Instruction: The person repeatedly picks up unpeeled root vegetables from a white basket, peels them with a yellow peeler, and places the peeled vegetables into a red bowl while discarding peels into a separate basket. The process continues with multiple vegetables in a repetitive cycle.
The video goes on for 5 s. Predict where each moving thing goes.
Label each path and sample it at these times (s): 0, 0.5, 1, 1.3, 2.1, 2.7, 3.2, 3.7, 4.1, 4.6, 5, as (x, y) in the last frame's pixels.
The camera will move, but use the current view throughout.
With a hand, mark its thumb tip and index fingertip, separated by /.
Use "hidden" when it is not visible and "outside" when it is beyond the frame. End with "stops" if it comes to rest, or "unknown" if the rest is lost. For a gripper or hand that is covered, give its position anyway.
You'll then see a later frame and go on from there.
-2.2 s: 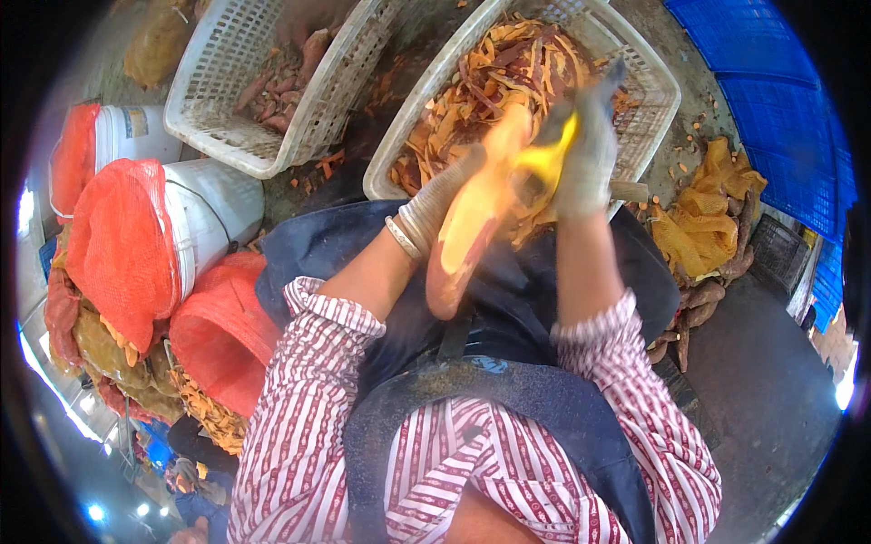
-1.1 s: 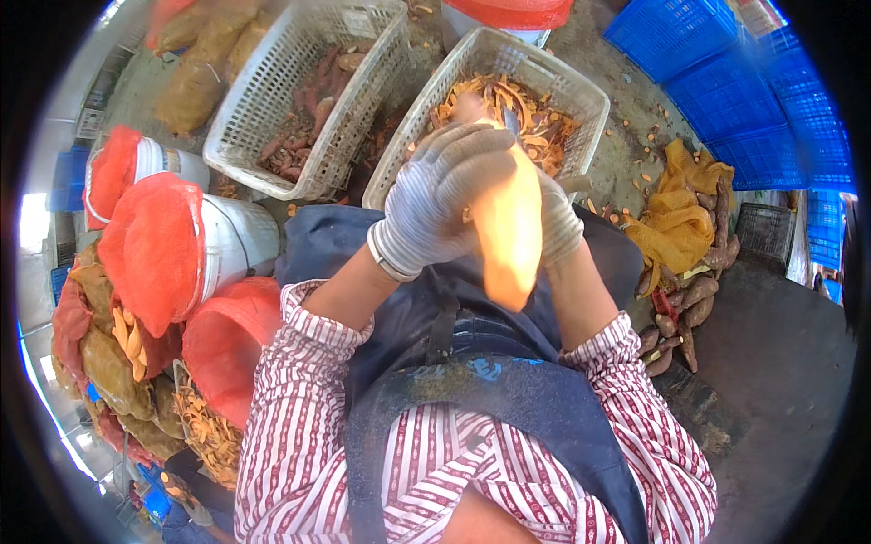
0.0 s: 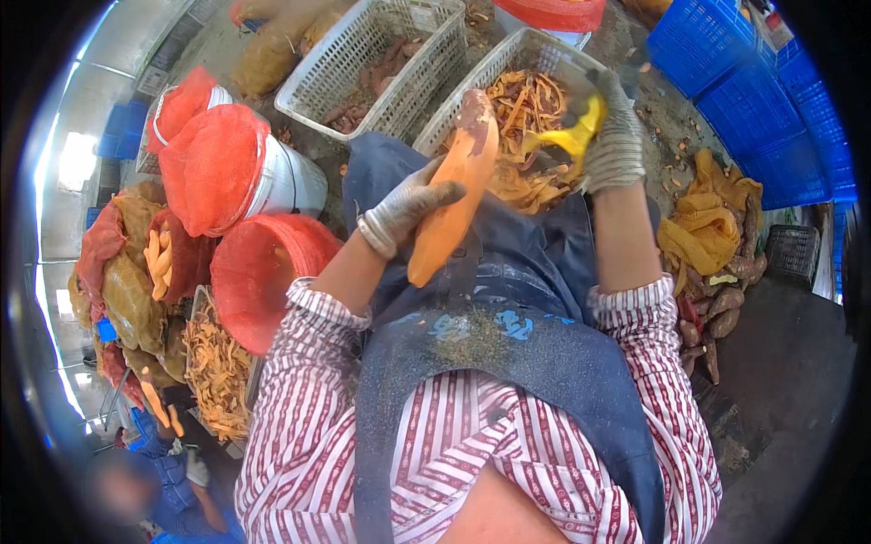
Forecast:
long tapered sweet potato: (457, 188) (463, 195) (456, 197) (451, 204) (466, 187) (460, 184) (455, 183) (452, 180) (471, 188) (480, 189) (489, 190)
yellow peeler with end blade: (578, 133) (607, 88) (571, 94) (565, 110) (525, 109) (560, 104) (567, 100) (579, 96) (569, 97) (597, 95) (555, 115)
left hand: (461, 189)/(472, 165) (480, 207)/(472, 173) (459, 203)/(470, 186) (433, 207)/(461, 191) (464, 175)/(482, 167) (448, 155)/(482, 162) (440, 153)/(473, 162) (439, 150)/(477, 155) (457, 148)/(495, 164) (468, 168)/(496, 181) (489, 168)/(517, 167)
right hand: (594, 78)/(584, 83) (601, 48)/(593, 58) (576, 51)/(572, 60) (575, 68)/(570, 75) (549, 66)/(543, 76) (579, 67)/(573, 72) (583, 66)/(575, 72) (593, 64)/(587, 68) (595, 63)/(586, 68) (618, 67)/(610, 73) (584, 74)/(580, 80)

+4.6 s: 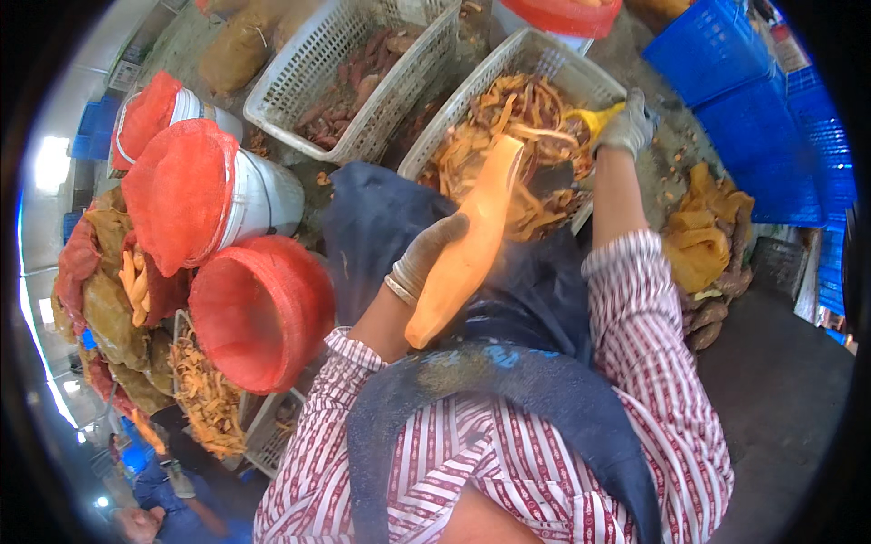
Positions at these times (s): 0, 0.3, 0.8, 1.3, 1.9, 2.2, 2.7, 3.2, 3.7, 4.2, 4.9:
long tapered sweet potato: (471, 242) (482, 250) (463, 262) (251, 324) hidden hidden hidden hidden hidden hidden hidden
curved sweet potato: hidden hidden hidden hidden (396, 46) (396, 46) (408, 57) (348, 16) (440, 161) (424, 185) (463, 215)
yellow peeler with end blade: (599, 121) (551, 142) (534, 153) (559, 192) (591, 170) (585, 170) (579, 163) (558, 161) (473, 155) (531, 144) (529, 119)
left hand: (459, 224)/(487, 227) (485, 233)/(512, 217) (454, 226)/(494, 228) (231, 331)/(241, 300) (284, 98)/(297, 97) (362, 79)/(350, 85) (410, 50)/(402, 65) (304, 45)/(361, 43) (413, 171)/(446, 167) (423, 206)/(405, 176) (438, 224)/(451, 206)
right hand: (626, 92)/(615, 96) (586, 97)/(581, 102) (558, 88)/(547, 98) (590, 148)/(585, 152) (604, 117)/(598, 128) (592, 125)/(585, 133) (588, 124)/(586, 131) (569, 117)/(565, 125) (502, 90)/(492, 100) (516, 116)/(526, 117) (555, 70)/(558, 76)

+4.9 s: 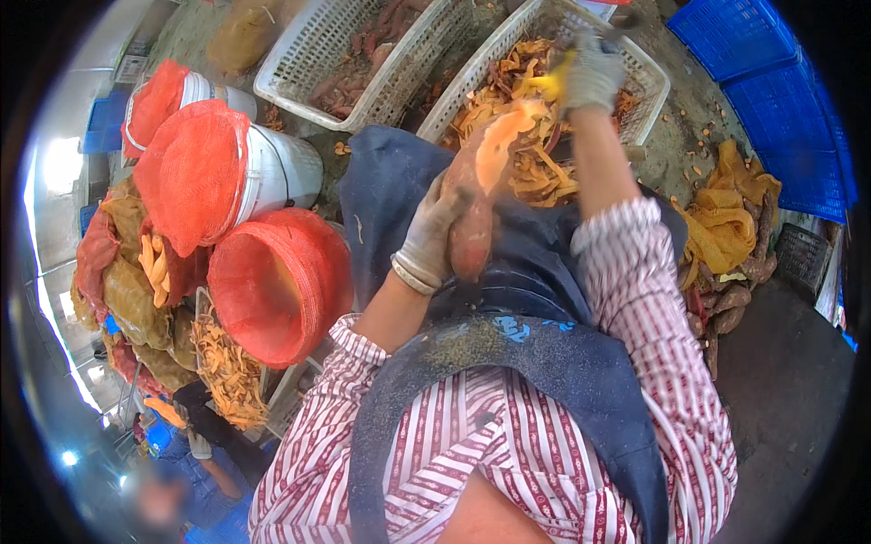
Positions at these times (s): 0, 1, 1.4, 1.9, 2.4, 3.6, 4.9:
curved sweet potato: (480, 184) (479, 178) (475, 178) (493, 199) (497, 187) (477, 190) (484, 225)
yellow peeler with end blade: (554, 83) (624, 86) (514, 143) (562, 92) (543, 100) (602, 75) (557, 71)
left hand: (456, 191)/(471, 172) (452, 165)/(485, 163) (439, 157)/(491, 166) (463, 181)/(502, 191) (475, 173)/(492, 164) (454, 178)/(509, 188) (468, 215)/(513, 208)
right hand: (581, 33)/(584, 39) (658, 47)/(648, 52) (537, 70)/(530, 79) (597, 46)/(593, 49) (576, 48)/(571, 49) (624, 33)/(615, 38) (584, 26)/(574, 33)

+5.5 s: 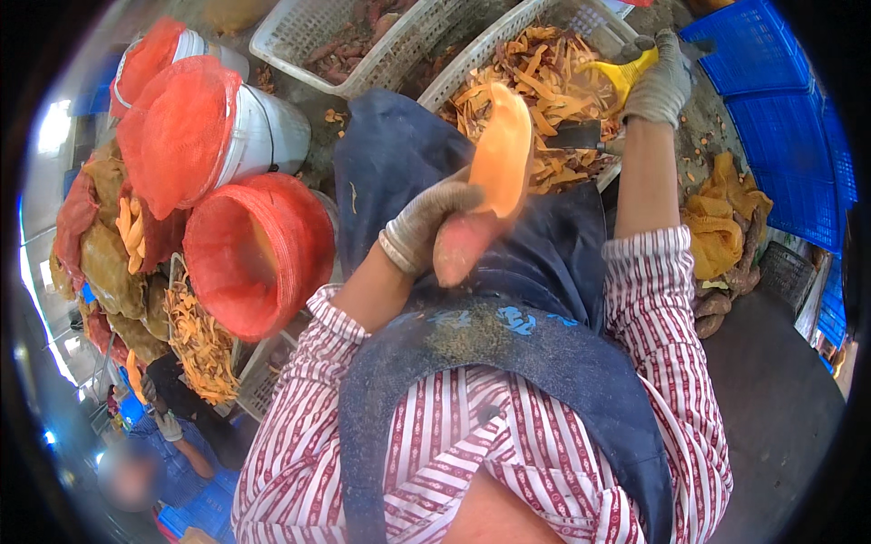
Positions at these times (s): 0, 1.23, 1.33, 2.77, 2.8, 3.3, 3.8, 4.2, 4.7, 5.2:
curved sweet potato: (490, 185) (491, 189) (495, 192) (479, 161) (477, 157) (484, 164) (484, 167) (468, 178) (492, 185) (494, 171)
yellow peeler with end blade: (625, 76) (592, 76) (575, 90) (587, 134) (568, 149) (615, 110) (633, 82) (533, 94) (555, 87) (592, 94)
left hand: (484, 190)/(510, 171) (500, 245)/(516, 177) (500, 242)/(511, 177) (458, 136)/(504, 137) (457, 129)/(507, 128) (458, 145)/(501, 144) (454, 133)/(502, 147) (436, 139)/(492, 159) (480, 183)/(505, 169) (496, 226)/(479, 141)
right hand: (652, 33)/(637, 34) (595, 20)/(594, 31) (579, 20)/(574, 33) (622, 63)/(605, 63) (605, 73)/(590, 74) (656, 67)/(645, 71) (667, 52)/(649, 50) (552, 37)/(537, 43) (570, 31)/(560, 44) (615, 50)/(609, 55)

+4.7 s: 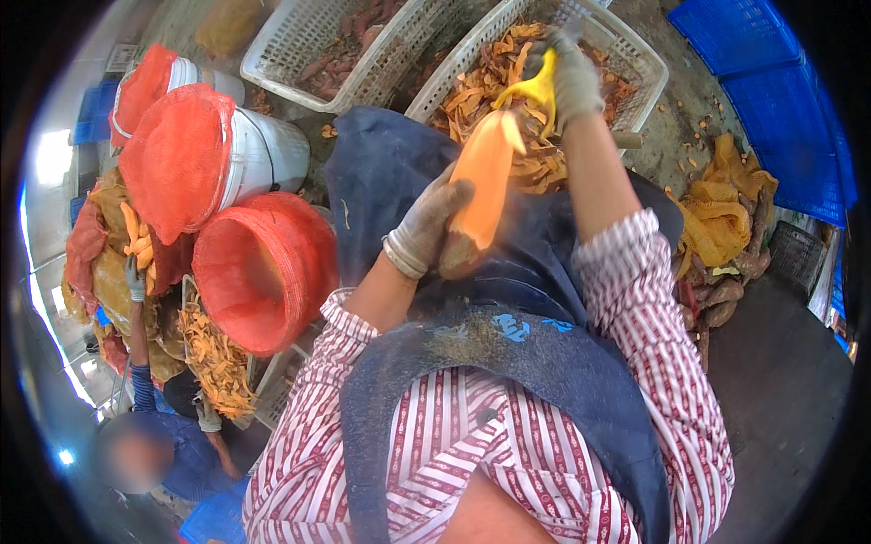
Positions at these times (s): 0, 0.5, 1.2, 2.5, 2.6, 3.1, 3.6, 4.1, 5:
curved sweet potato: (479, 190) (482, 176) (470, 184) (460, 163) (460, 168) (453, 176) (474, 184) (478, 203) (473, 191)
yellow peeler with end blade: (539, 86) (578, 88) (567, 98) (586, 138) (570, 93) (576, 111) (540, 96) (525, 116) (576, 117)
left hand: (465, 190)/(493, 173) (487, 230)/(465, 147) (465, 250)/(457, 166) (450, 150)/(467, 141) (454, 158)/(464, 145) (457, 170)/(458, 143) (491, 176)/(470, 148) (467, 165)/(496, 177) (441, 171)/(488, 178)
right hand: (548, 27)/(540, 42) (596, 41)/(591, 47) (574, 46)/(569, 53) (583, 79)/(579, 80) (558, 75)/(559, 72) (582, 49)/(574, 53) (569, 33)/(571, 46) (560, 56)/(554, 62) (603, 55)/(599, 66)

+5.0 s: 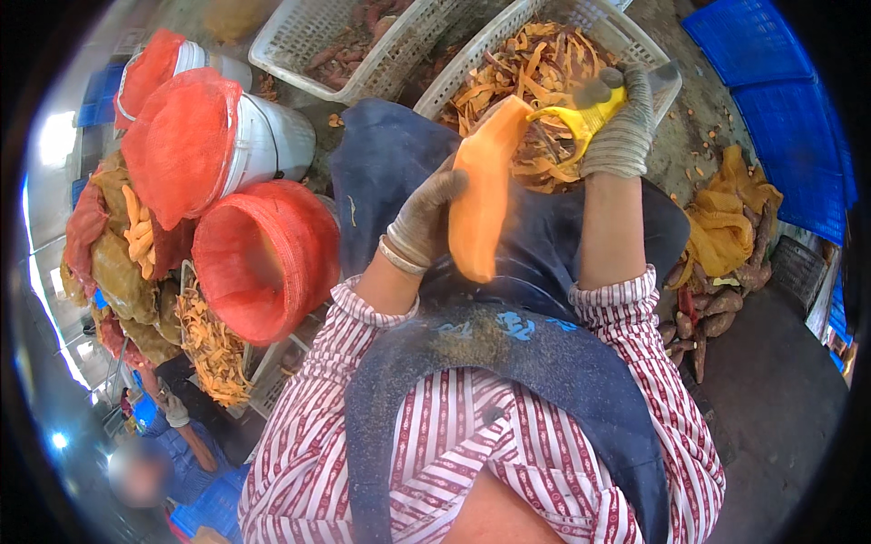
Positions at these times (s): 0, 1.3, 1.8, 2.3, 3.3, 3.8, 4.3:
curved sweet potato: (482, 188) (486, 205) (493, 186) (474, 187) (482, 200) (479, 211) (483, 209)
yellow peeler with end blade: (591, 120) (518, 122) (556, 104) (599, 124) (623, 85) (631, 81) (622, 76)
left hand: (451, 166)/(497, 175) (514, 203)/(515, 170) (515, 213)/(496, 154) (475, 202)/(493, 153) (446, 156)/(514, 181) (451, 170)/(514, 178) (466, 185)/(510, 179)
right hand: (622, 59)/(618, 70) (525, 54)/(528, 55) (575, 52)/(571, 61) (627, 76)/(616, 81) (661, 44)/(646, 47) (661, 45)/(653, 48) (645, 30)/(631, 42)

